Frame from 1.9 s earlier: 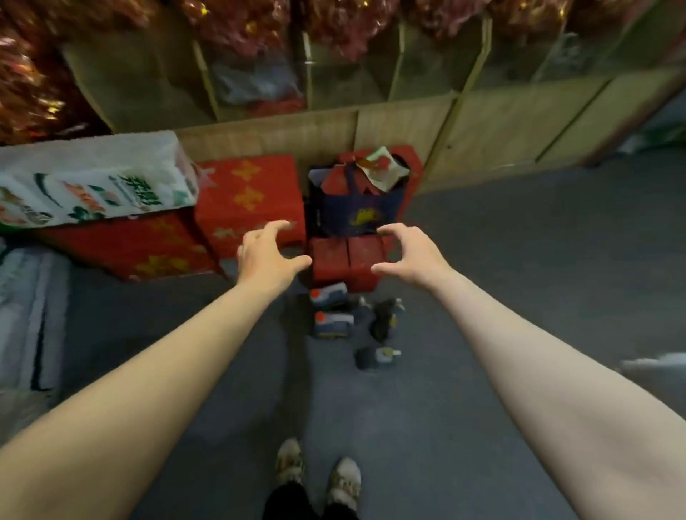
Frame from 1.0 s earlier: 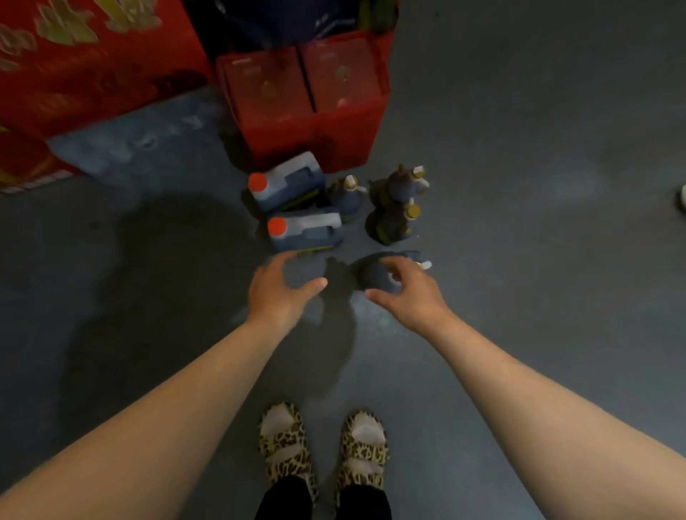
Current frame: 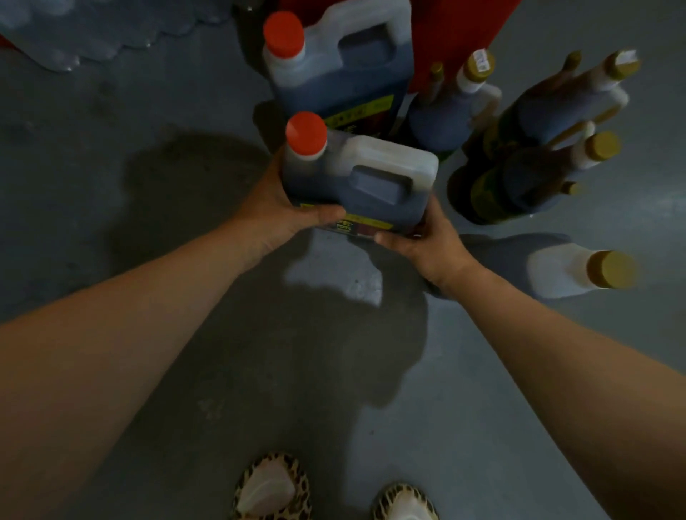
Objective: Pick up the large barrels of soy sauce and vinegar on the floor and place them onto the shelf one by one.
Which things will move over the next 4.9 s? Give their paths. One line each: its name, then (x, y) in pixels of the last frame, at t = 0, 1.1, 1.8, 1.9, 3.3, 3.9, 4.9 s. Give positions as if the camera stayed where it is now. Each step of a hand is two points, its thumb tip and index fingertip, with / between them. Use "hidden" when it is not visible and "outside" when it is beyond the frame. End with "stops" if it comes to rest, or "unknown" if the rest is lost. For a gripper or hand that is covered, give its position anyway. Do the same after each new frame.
red-capped aged vinegar jug: (359, 182) (257, 425) hidden hidden hidden hidden hidden
left hand: (335, 212)/(305, 149) (236, 414)/(232, 376) unknown
right hand: (376, 239)/(408, 181) (312, 419)/(324, 366) unknown

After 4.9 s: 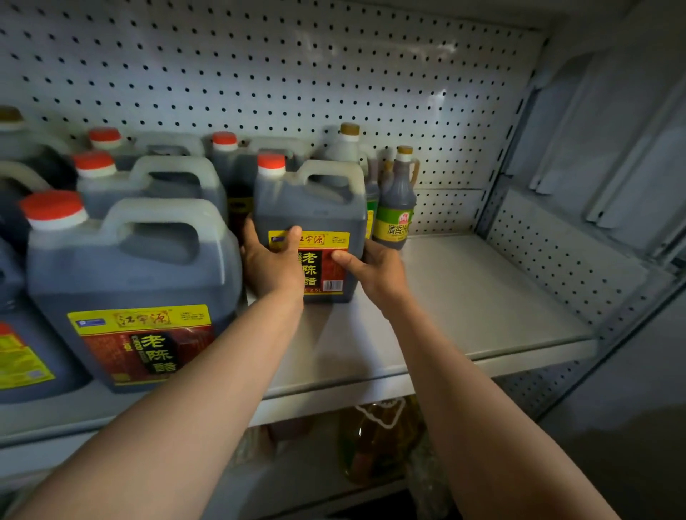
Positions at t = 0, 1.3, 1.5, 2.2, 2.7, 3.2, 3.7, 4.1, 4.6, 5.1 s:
left hand: (295, 226)/(247, 215) (357, 421)/(355, 343) outside unknown
right hand: (330, 251)/(340, 244) (425, 500)/(498, 451) outside unknown

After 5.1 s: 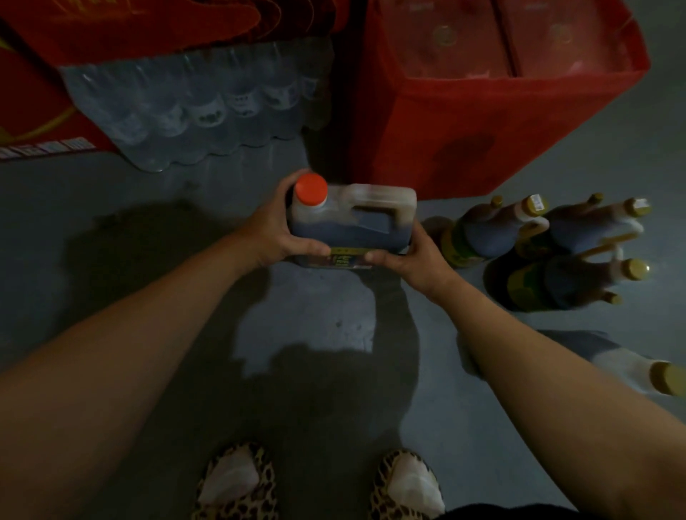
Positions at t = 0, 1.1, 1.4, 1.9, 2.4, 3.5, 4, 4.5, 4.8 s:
red-capped aged vinegar jug: (352, 223) (321, 233) (291, 226) (262, 279) hidden hidden hidden hidden hidden
left hand: (326, 251)/(306, 173) (307, 239)/(286, 199) (275, 225)/(257, 196) (234, 257)/(228, 250) unknown
right hand: (367, 256)/(387, 215) (341, 254)/(346, 231) (314, 250)/(319, 233) (303, 286)/(311, 273) unknown

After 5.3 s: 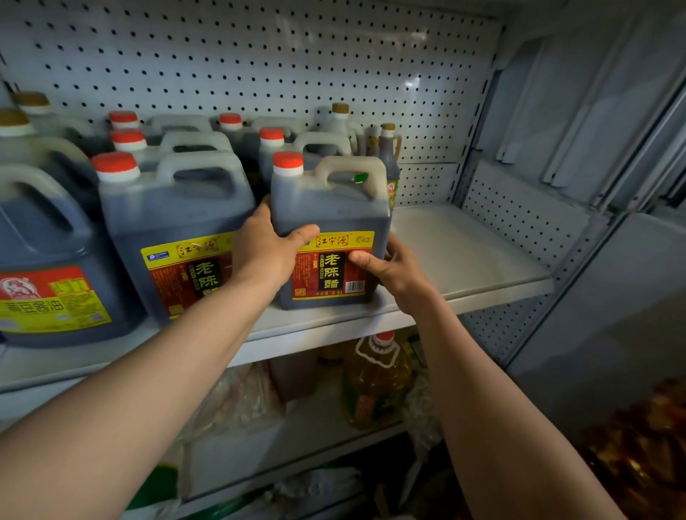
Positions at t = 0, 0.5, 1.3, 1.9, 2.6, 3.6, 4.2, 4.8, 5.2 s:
left hand: (319, 223)/(287, 201) (310, 225)/(277, 204) (310, 487)/(313, 397) unknown
right hand: (352, 255)/(357, 234) (350, 255)/(358, 239) outside unknown

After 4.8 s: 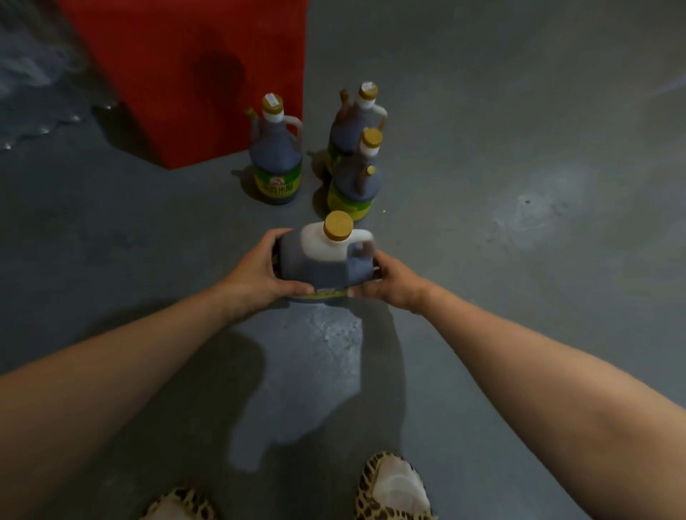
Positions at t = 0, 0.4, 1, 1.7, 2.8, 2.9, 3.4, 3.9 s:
gold-capped rice vinegar jug: (327, 261) (312, 261) (253, 266) (212, 265) hidden hidden hidden hidden
left hand: (312, 291)/(298, 234) (305, 274)/(287, 243) (235, 251)/(231, 246) (187, 243)/(191, 255) unknown
right hand: (352, 296)/(353, 251) (339, 289)/(334, 265) (279, 275)/(279, 277) (243, 268)/(244, 278) unknown

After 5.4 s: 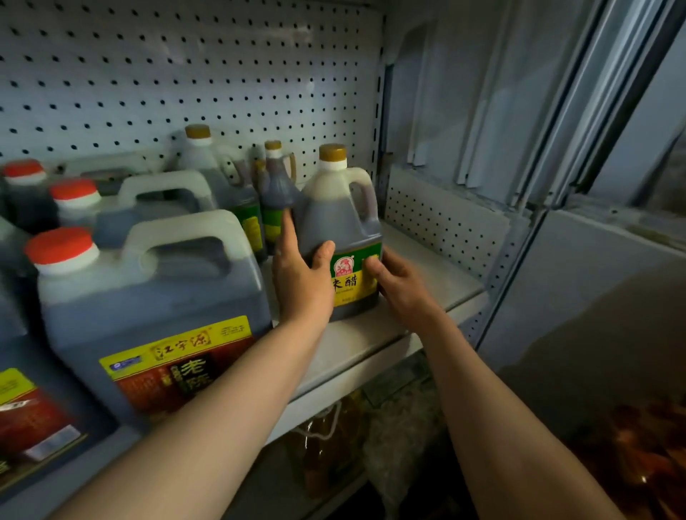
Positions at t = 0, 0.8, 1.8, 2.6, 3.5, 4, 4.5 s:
gold-capped rice vinegar jug: (337, 236) (289, 213) (278, 211) (281, 214) (207, 188) hidden hidden
left hand: (328, 238)/(282, 203) (272, 229)/(231, 210) (270, 227)/(225, 216) (295, 238)/(237, 235) (352, 438)/(336, 380) unknown
right hand: (367, 257)/(359, 248) (317, 252)/(310, 239) (315, 252)/(309, 238) (323, 248)/(321, 239) (438, 510)/(492, 456) unknown

